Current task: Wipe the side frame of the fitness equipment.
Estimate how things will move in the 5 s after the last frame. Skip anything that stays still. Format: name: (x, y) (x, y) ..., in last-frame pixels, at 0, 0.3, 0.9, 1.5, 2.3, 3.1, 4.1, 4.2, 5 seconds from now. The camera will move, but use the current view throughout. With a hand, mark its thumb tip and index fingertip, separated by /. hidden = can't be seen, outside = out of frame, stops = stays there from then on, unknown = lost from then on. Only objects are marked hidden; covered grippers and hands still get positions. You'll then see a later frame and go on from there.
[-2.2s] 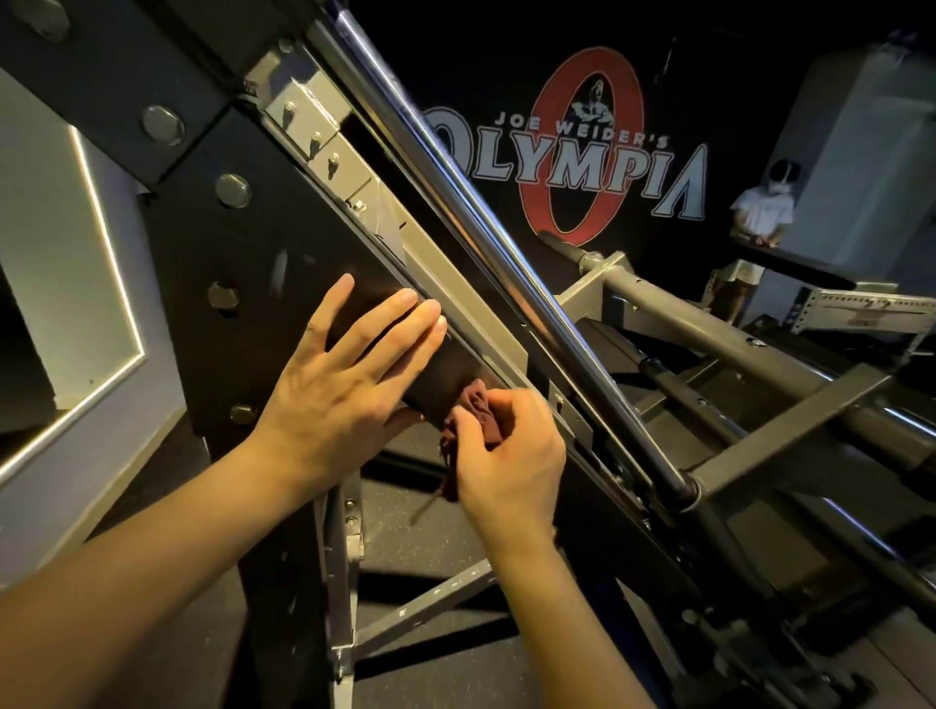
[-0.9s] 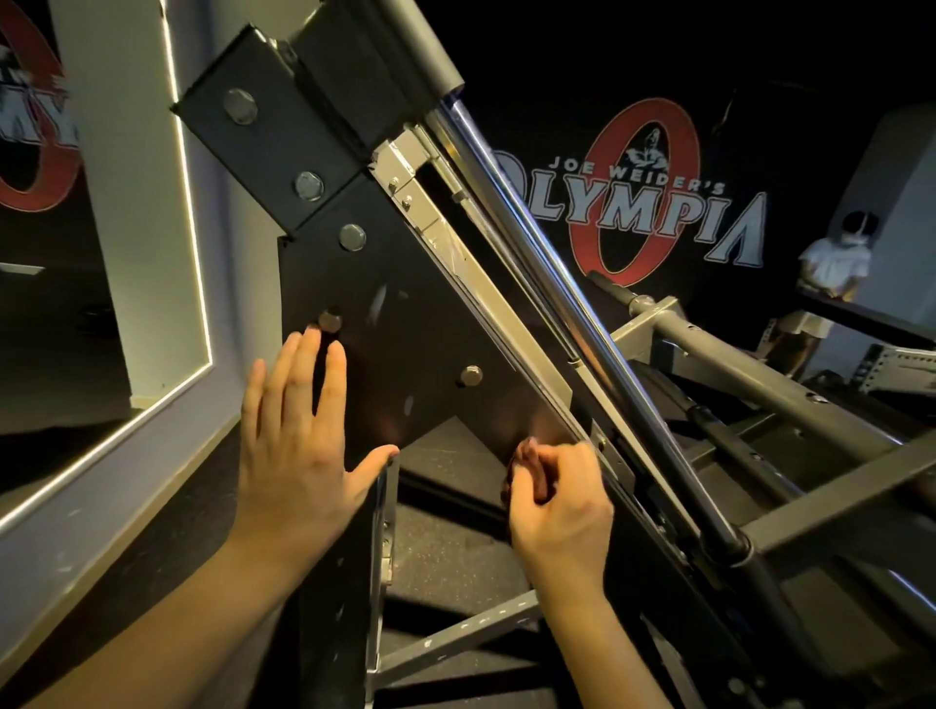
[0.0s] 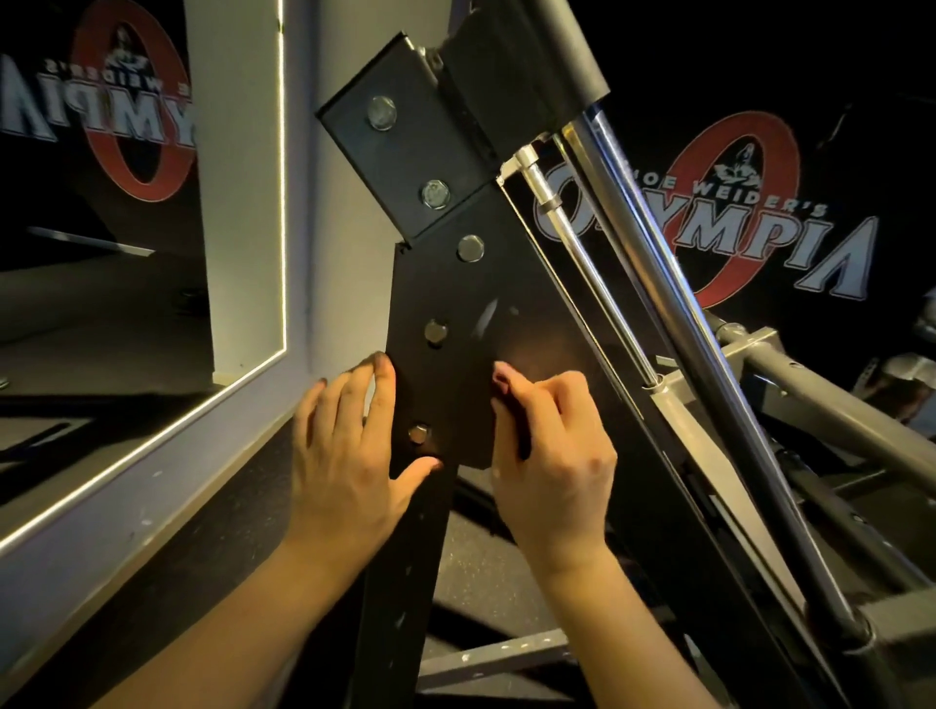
dark red cleaning cloth: (503, 389) (505, 392) (509, 387) (468, 438) (444, 383) (445, 349) (490, 292) (441, 372) (479, 402)
right hand: (511, 389)/(514, 371) (515, 391)/(512, 374) (520, 389)/(521, 370) (477, 435)/(476, 419) (455, 374)/(456, 368) (460, 346)/(459, 337) (501, 297)/(498, 288) (453, 376)/(446, 363) (469, 349)/(474, 350)

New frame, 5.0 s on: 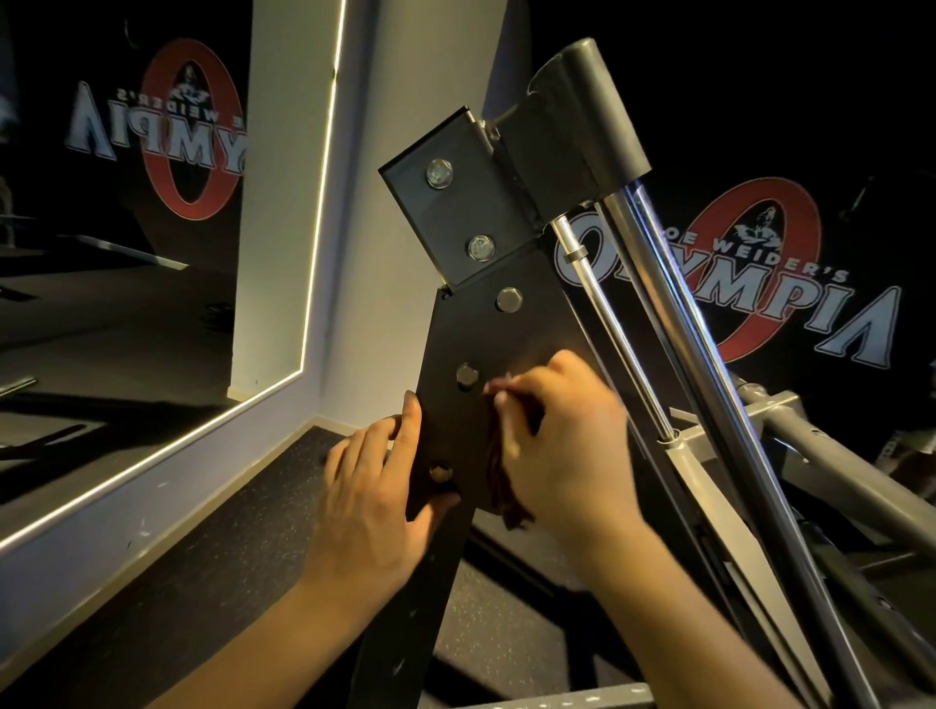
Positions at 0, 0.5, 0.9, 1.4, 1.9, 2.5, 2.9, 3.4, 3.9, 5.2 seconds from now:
dark red cleaning cloth: (505, 446) (536, 373) (540, 371) (477, 395) (504, 357) (482, 366) (463, 176) (586, 224) (490, 347) outside
left hand: (451, 501)/(408, 403) (452, 496)/(408, 402) (449, 500)/(410, 400) (438, 497)/(414, 400) (432, 473)/(414, 400) (509, 383)/(487, 321) (461, 192)/(441, 150) (542, 242)/(560, 191) (474, 398)/(474, 360) (397, 643)/(383, 638)
right hand: (499, 393)/(504, 394) (534, 336)/(540, 333) (544, 336)/(549, 336) (477, 403)/(481, 399) (512, 368)/(513, 335) (523, 357)/(510, 335) (674, 268)/(688, 220) (655, 328)/(672, 272) (583, 493)/(590, 437) (432, 702)/outside

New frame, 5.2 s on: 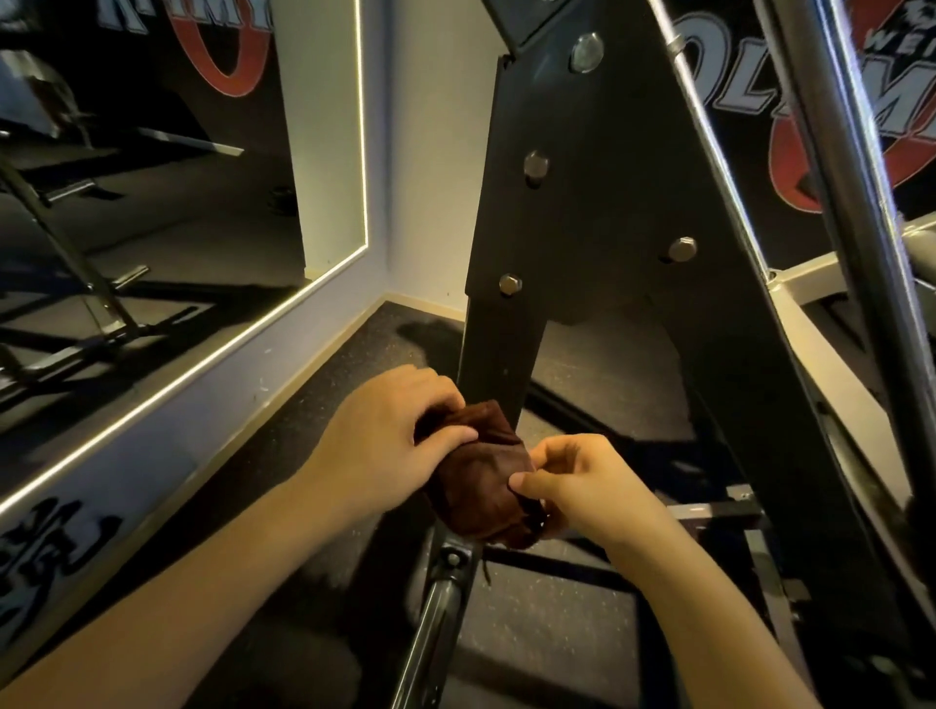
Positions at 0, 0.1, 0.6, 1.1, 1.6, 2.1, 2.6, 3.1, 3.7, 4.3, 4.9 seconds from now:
dark red cleaning cloth: (480, 475) (485, 505) (479, 532) (469, 479) (497, 398) (499, 364) (501, 372) (511, 399) (484, 454) (474, 474) (495, 470)
left hand: (478, 423)/(466, 423) (470, 466)/(462, 456) (486, 571)/(489, 545) (462, 480)/(460, 466) (515, 438)/(495, 386) (496, 360)/(490, 339) (492, 368)/(487, 358) (494, 380)/(491, 380) (466, 434)/(463, 440) (460, 453)/(456, 456) (489, 457)/(483, 459)
right hand: (511, 474)/(513, 481) (511, 490)/(511, 498) (491, 507)/(484, 514) (501, 482)/(501, 455) (526, 398)/(508, 399) (543, 396)/(551, 355) (538, 420)/(529, 397) (556, 394)/(536, 389) (569, 382)/(534, 406) (547, 403)/(521, 402) (531, 442)/(502, 434)

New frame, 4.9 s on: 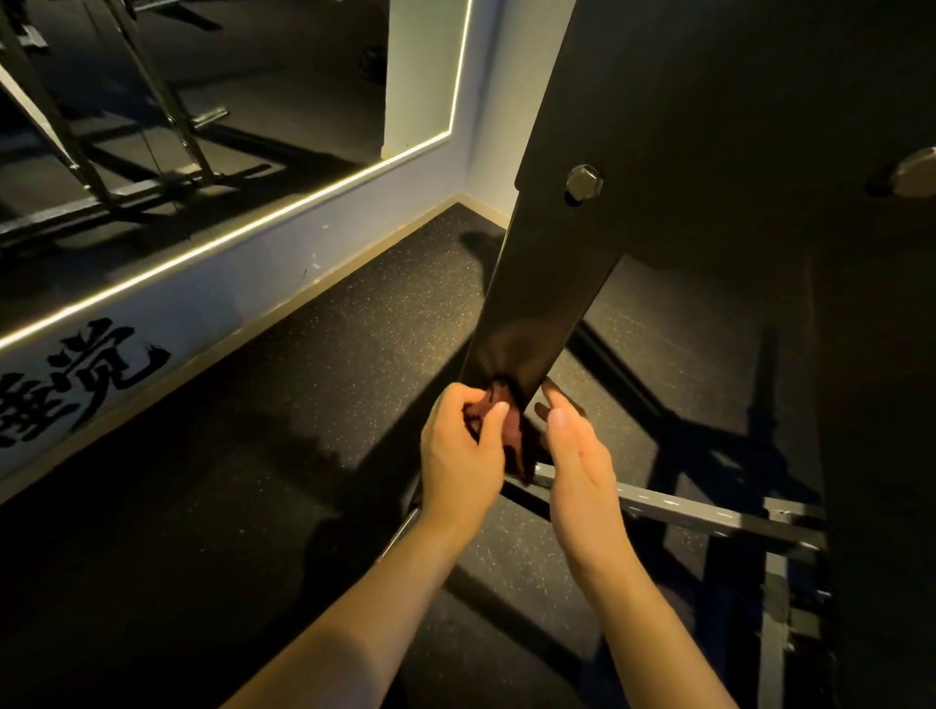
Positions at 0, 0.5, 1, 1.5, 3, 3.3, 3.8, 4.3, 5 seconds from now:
dark red cleaning cloth: (502, 424) (466, 461) (449, 488) (446, 464) (597, 619) (507, 474) (452, 454) (423, 502) (387, 614)
left hand: (499, 406)/(491, 407) (452, 435)/(448, 437) (431, 469)/(428, 469) (428, 440)/(425, 442) (590, 597)/(601, 580) (429, 520)/(420, 494) (407, 555)/(406, 541) (384, 574)/(378, 545) (352, 596)/(358, 575)
right hand: (552, 409)/(520, 387) (547, 415)/(541, 384) (527, 436)/(527, 411) (530, 439)/(529, 418) (609, 620)/(614, 598) (512, 483)/(520, 478) (446, 469)/(458, 456) (426, 511)/(432, 501) (386, 628)/(381, 605)

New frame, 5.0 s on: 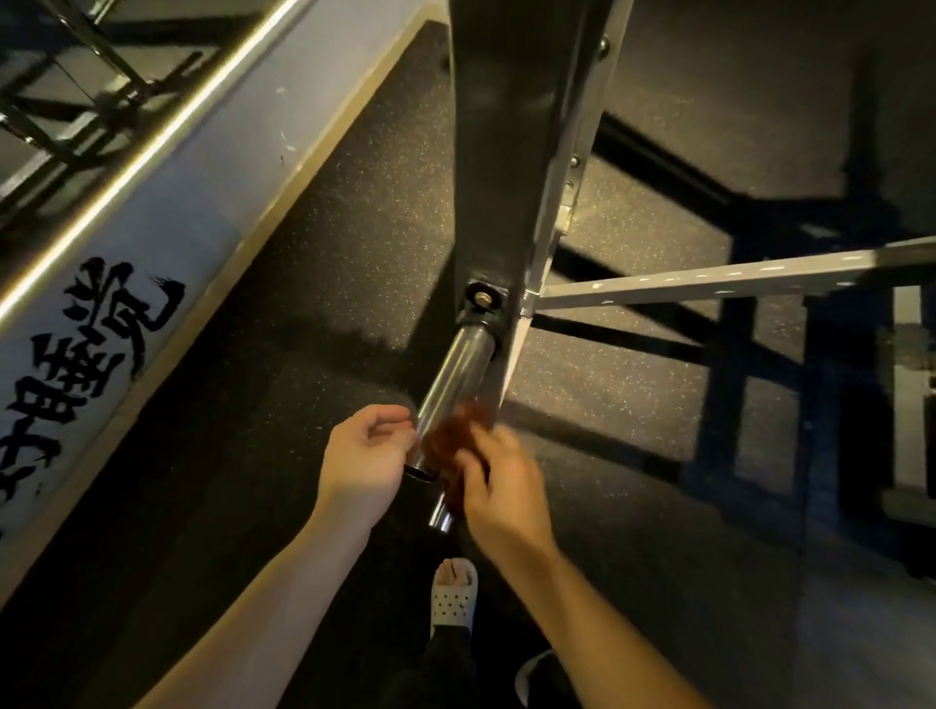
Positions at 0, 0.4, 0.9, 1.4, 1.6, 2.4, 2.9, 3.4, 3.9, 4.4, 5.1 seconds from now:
dark red cleaning cloth: (458, 439) (620, 497) (781, 467) (831, 468) (856, 494) (913, 539) (928, 532) (872, 524) outside (921, 532) outside
left hand: (411, 428)/(412, 407) (614, 465)/(606, 420) (784, 451)/(772, 433) (836, 467)/(845, 454) (866, 501)/(882, 494) (907, 523)/outside (897, 509)/outside (896, 510)/outside (890, 502)/outside (897, 508)/outside (898, 509)/outside
right hand: (462, 452)/(449, 432) (626, 496)/(619, 476) (801, 472)/(794, 454) (866, 484)/(838, 480) (889, 505)/(877, 499) outside outside (907, 527)/(926, 531) outside outside outside

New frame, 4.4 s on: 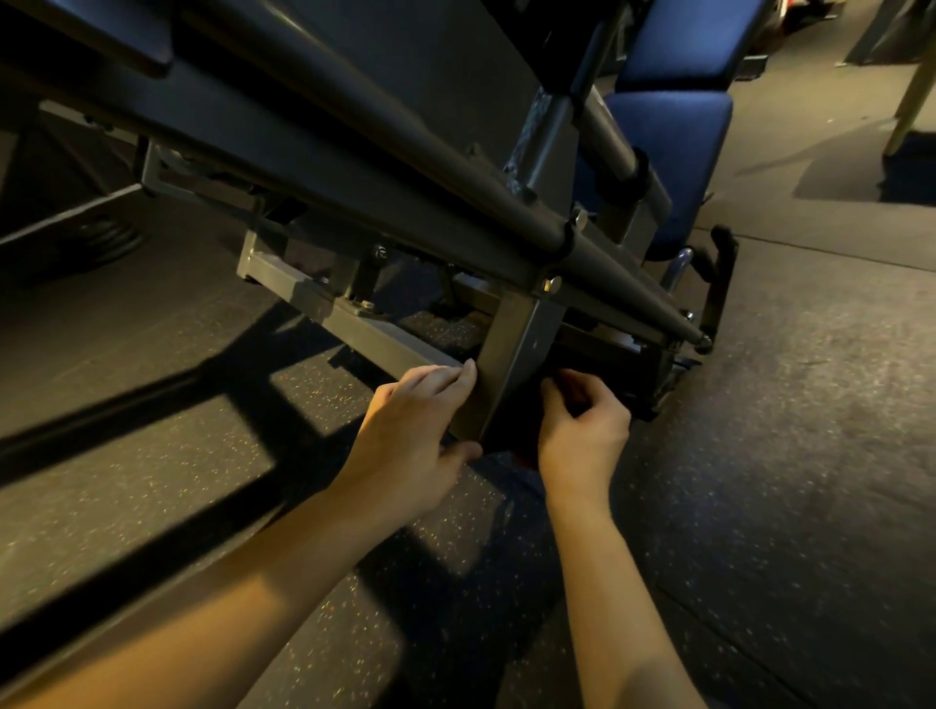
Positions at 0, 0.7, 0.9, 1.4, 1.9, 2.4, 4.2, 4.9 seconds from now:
dark red cleaning cloth: (529, 417) (534, 393) (532, 388) (549, 370) (535, 399) (460, 422) (445, 425) (139, 492)
left hand: (481, 430)/(472, 342) (482, 429)/(475, 340) (481, 429)/(474, 342) (480, 434)/(473, 346) (453, 439)/(462, 411) (467, 407)/(467, 404) (430, 423)/(447, 422) (152, 484)/(123, 450)
right hand: (548, 371)/(555, 353) (557, 343)/(561, 333) (558, 344)/(565, 335) (534, 362)/(551, 348) (509, 401)/(532, 371) (526, 367)/(490, 377) (490, 436)/(502, 371) (203, 475)/(172, 480)

